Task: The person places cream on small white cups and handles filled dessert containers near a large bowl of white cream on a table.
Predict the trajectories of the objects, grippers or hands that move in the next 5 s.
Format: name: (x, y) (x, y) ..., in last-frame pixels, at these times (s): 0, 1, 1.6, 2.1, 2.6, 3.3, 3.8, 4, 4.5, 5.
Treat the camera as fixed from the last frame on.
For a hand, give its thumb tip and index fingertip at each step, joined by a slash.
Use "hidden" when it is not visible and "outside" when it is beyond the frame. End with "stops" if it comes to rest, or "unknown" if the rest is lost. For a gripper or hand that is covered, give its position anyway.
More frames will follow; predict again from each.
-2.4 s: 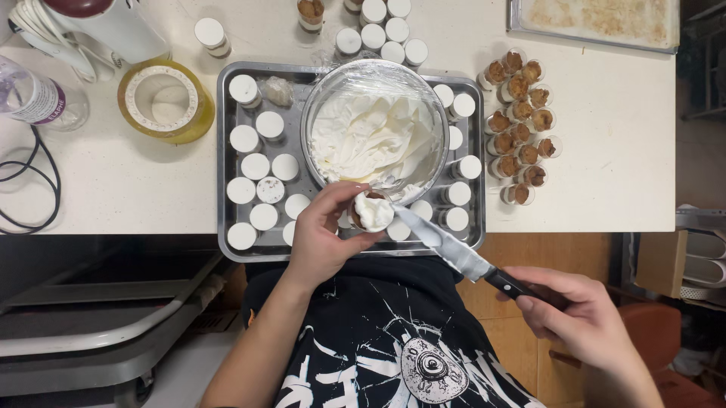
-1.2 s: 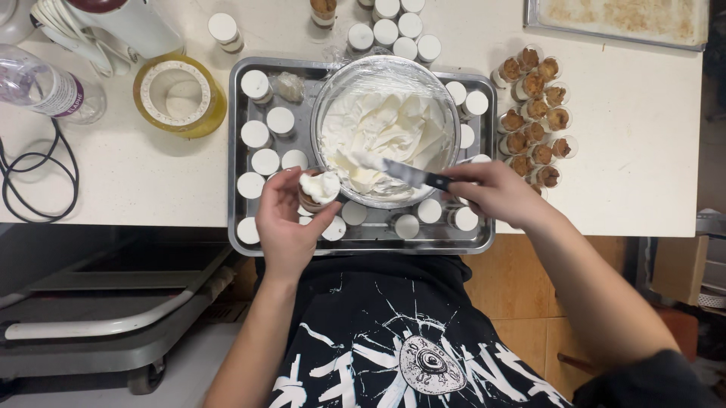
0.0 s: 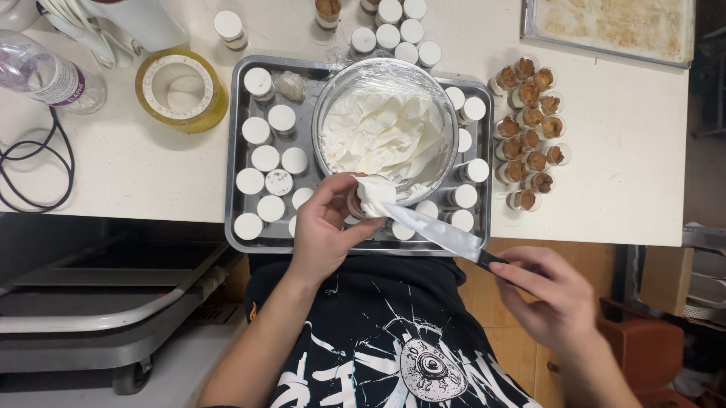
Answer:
black-handled knife: (467, 248) (479, 239) (482, 247) (476, 250) (477, 244) (483, 241) (450, 235) (460, 238) (433, 254) (443, 234)
small clear dessert cup with cream top: (372, 198) (378, 214) (383, 216) (380, 216) (382, 225) (373, 219) (368, 212) (353, 200) (363, 216) (358, 201)
left hand: (379, 225)/(364, 179) (384, 239)/(377, 189) (383, 245)/(381, 194) (382, 244)/(378, 194) (380, 254)/(379, 201) (371, 248)/(368, 195) (365, 239)/(364, 192) (350, 221)/(350, 184) (349, 241)/(359, 190) (323, 197)/(355, 179)
right hand: (501, 277)/(496, 263) (528, 275)/(513, 253) (537, 283)/(519, 264) (532, 285)/(513, 267) (535, 277)/(516, 258) (539, 276)/(522, 257) (492, 269)/(485, 252) (504, 272)/(495, 255) (491, 276)/(465, 259) (481, 275)/(476, 250)

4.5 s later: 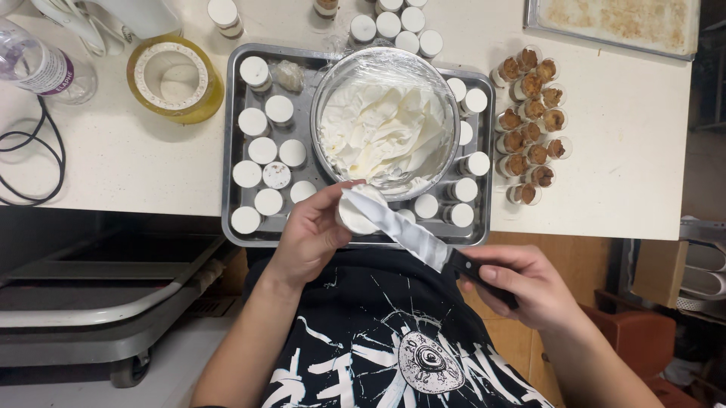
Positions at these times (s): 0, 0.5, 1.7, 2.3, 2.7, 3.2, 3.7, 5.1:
black-handled knife: (431, 249) (441, 229) (416, 231) (410, 227) (414, 271) (422, 252) (402, 246) (438, 196)
small clear dessert cup with cream top: (361, 211) (356, 195) (348, 202) (346, 220) (340, 222) (315, 217) (345, 232) (331, 182)
left hand: (346, 236)/(357, 184) (320, 191)/(352, 173) (320, 179)/(362, 199) (328, 190)/(354, 196) (326, 191)/(347, 204) (320, 188)/(336, 225) (344, 197)/(358, 234) (301, 171)/(338, 185)
right hand: (489, 272)/(464, 254) (480, 271)/(475, 246) (452, 267)/(452, 250) (459, 261)/(450, 240) (468, 293)/(455, 273) (468, 277)/(460, 266) (457, 272)/(443, 256) (479, 232)/(472, 211)

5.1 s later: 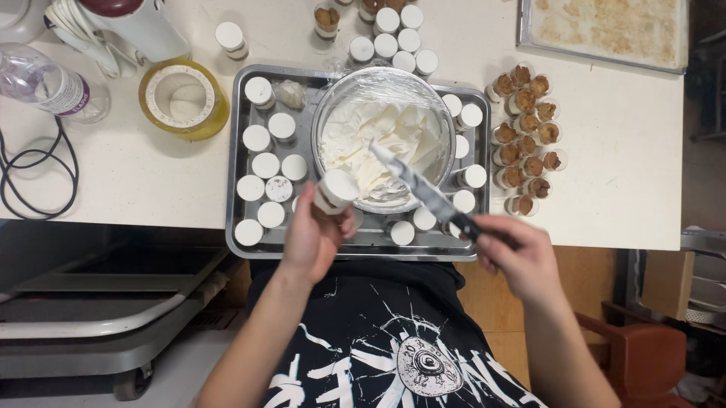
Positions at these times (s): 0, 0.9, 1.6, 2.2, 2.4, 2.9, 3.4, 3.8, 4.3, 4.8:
black-handled knife: (440, 205) (457, 253) (423, 271) (434, 247) (447, 240) (409, 250) (457, 196) (473, 234) (469, 242) (456, 260)
small clear dessert cup with cream top: (336, 192) (346, 200) (354, 209) (332, 216) (334, 221) (355, 237) (338, 204) (342, 201) (364, 203) (360, 221)
left hand: (307, 181)/(343, 195) (320, 182)/(361, 203) (319, 189)/(352, 192) (334, 200)/(358, 223) (326, 194)/(354, 228) (346, 206)/(358, 246) (317, 184)/(345, 208) (314, 187)/(343, 187) (332, 192)/(360, 189) (345, 190)/(373, 218)
right hand: (481, 240)/(473, 220) (491, 288)/(495, 274) (454, 302)/(451, 282) (469, 277)/(471, 265) (481, 272)/(484, 257) (459, 272)/(452, 261) (478, 227)/(479, 207) (496, 267)/(494, 250) (497, 266)/(491, 245) (489, 290)/(490, 271)

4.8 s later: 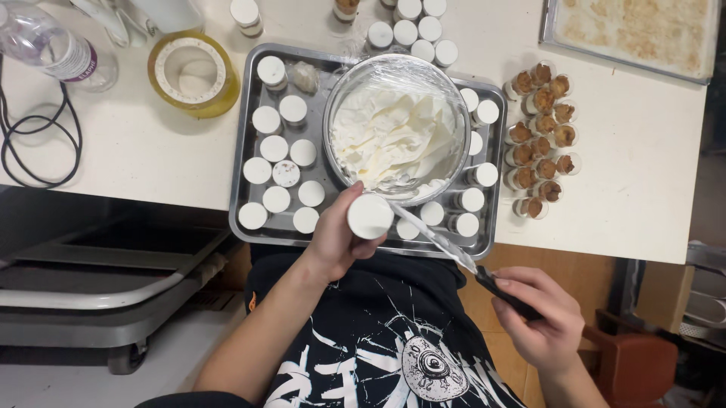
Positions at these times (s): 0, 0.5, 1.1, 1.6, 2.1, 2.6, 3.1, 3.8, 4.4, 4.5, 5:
black-handled knife: (465, 263) (459, 253) (468, 261) (458, 245) (441, 273) (486, 257) (447, 203) (482, 282) (439, 274) (432, 285) (436, 237)
small clear dessert cup with cream top: (370, 216) (375, 221) (373, 219) (380, 227) (376, 218) (358, 211) (368, 224) (402, 248) (388, 234) (383, 231) (370, 217)
left hand: (357, 183)/(383, 215) (362, 185)/(390, 213) (358, 185)/(386, 212) (367, 189)/(392, 223) (360, 186)/(381, 212) (345, 182)/(368, 210) (356, 191)/(379, 218) (404, 209)/(413, 245) (384, 198)/(395, 230) (375, 196)/(392, 218) (354, 181)/(382, 203)
right hand: (496, 296)/(500, 277) (495, 282)/(493, 273) (501, 292)/(500, 282) (493, 282)/(497, 265) (477, 302)/(474, 287) (503, 298)/(501, 278) (465, 230)/(459, 217) (507, 319)/(510, 290) (479, 299)/(475, 280) (478, 310)/(474, 290) (471, 279)/(457, 256)

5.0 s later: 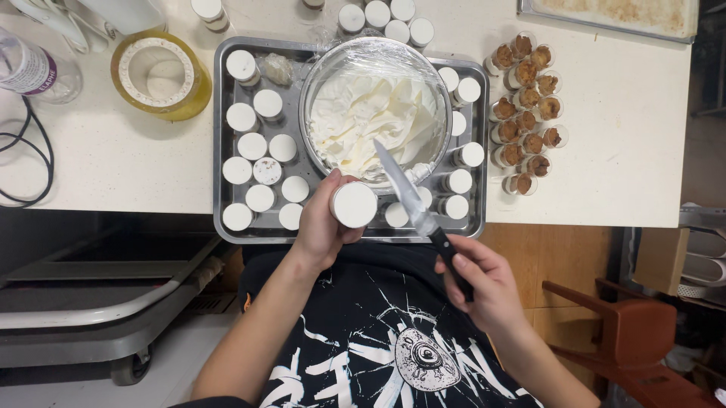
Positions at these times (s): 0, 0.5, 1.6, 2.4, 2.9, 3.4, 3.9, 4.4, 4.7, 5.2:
black-handled knife: (423, 220) (416, 224) (429, 220) (401, 232) (422, 217) (434, 207) (458, 236) (409, 213) stops
small clear dessert cup with cream top: (354, 205) (351, 201) (334, 203) (334, 193) (333, 192) (377, 176) (328, 218) (282, 253) (285, 238) (275, 218)
left hand: (333, 170)/(365, 190) (326, 168)/(359, 189) (316, 169)/(345, 184) (309, 166)/(342, 179) (308, 166)/(339, 178) (335, 179)/(360, 169) (337, 244)/(324, 204) (305, 261)/(285, 234) (308, 244)/(281, 224) (304, 222)/(270, 205)
right hand: (461, 259)/(446, 237) (453, 269)/(436, 245) (462, 260)/(461, 236) (426, 273)/(426, 247) (455, 262)/(445, 234) (453, 240)/(449, 223) (465, 275)/(472, 257) (427, 257)/(431, 235) stops

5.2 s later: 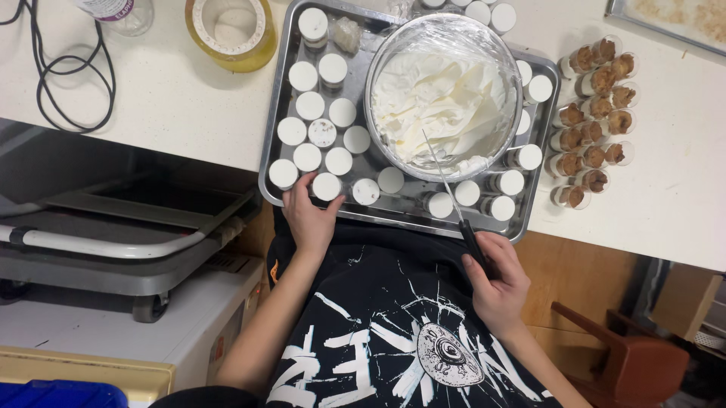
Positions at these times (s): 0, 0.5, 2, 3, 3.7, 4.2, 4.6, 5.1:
black-handled knife: (457, 210) (447, 207) (487, 231) (504, 150) hidden hidden hidden (516, 166)
small clear dessert cup with brown cake top: hidden hidden outside (424, 109) (441, 196) (426, 235) (475, 256) (402, 209)
left hand: (344, 198)/(314, 175) (339, 208)/(310, 180) outside (424, 143)/(404, 108) (430, 216)/(417, 170) (420, 239)/(408, 198) (463, 255)/(446, 206) (401, 221)/(383, 180)
right hand: (467, 259)/(476, 238) (462, 254)/(464, 228) (486, 263)/(480, 250) (527, 191)/(527, 185) outside outside outside (550, 198)/(546, 188)

